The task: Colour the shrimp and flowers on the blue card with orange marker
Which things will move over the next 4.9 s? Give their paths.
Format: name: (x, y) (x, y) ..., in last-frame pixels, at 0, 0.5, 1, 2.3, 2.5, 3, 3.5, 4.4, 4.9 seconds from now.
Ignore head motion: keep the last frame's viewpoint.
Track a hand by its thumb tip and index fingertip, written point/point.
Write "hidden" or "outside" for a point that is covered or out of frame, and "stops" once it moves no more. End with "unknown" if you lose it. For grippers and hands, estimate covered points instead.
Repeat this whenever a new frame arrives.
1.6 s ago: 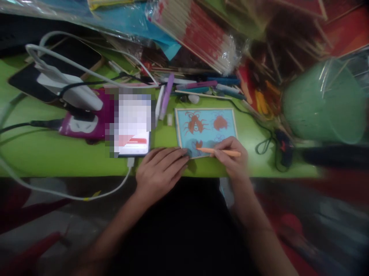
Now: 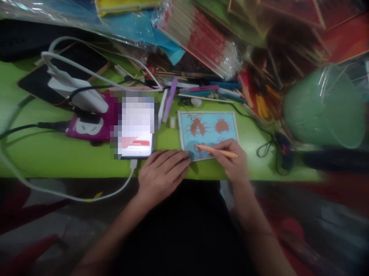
orange marker: (217, 151) (219, 152) (220, 155) (218, 152) (219, 152) (222, 154) (219, 153) (223, 154) (224, 155)
right hand: (211, 151)/(215, 150) (212, 152)/(215, 151) (214, 153)/(217, 154) (212, 152)/(215, 151) (213, 152)/(216, 152) (216, 151)/(219, 154) (213, 151)/(217, 152) (217, 152)/(220, 154) (218, 152)/(221, 154)

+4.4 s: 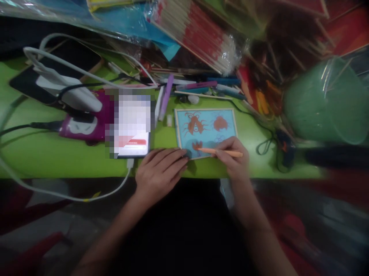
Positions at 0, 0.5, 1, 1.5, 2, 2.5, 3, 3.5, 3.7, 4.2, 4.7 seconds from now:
orange marker: (221, 152) (222, 153) (223, 154) (223, 154) (225, 152) (230, 148) (232, 149) (230, 150) (227, 148) (227, 131) (233, 135)
left hand: (183, 164)/(188, 160) (182, 164)/(188, 160) (182, 164)/(188, 160) (183, 164)/(188, 160) (182, 163)/(187, 160) (183, 161)/(187, 159) (186, 161)/(186, 158) (184, 162)/(188, 159) (183, 161)/(189, 158) (186, 157)/(197, 147) (186, 160)/(193, 153)
right hand: (215, 150)/(218, 152) (216, 150)/(220, 152) (216, 151)/(220, 153) (217, 151)/(220, 154) (219, 149)/(222, 151) (229, 145)/(228, 145) (239, 145)/(231, 144) (232, 146)/(229, 148) (228, 144)/(226, 146) (229, 127)/(229, 132) (229, 136)/(228, 133)

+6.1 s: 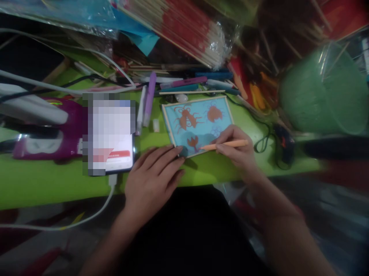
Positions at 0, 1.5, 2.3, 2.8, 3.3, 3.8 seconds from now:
orange marker: (224, 145) (225, 144) (226, 143) (222, 148) (219, 149) (214, 149)
right hand: (214, 145)/(220, 146) (215, 143)/(221, 145) (216, 142)/(222, 144) (212, 149)/(218, 149) (208, 150)/(214, 150) (204, 151)/(208, 149)

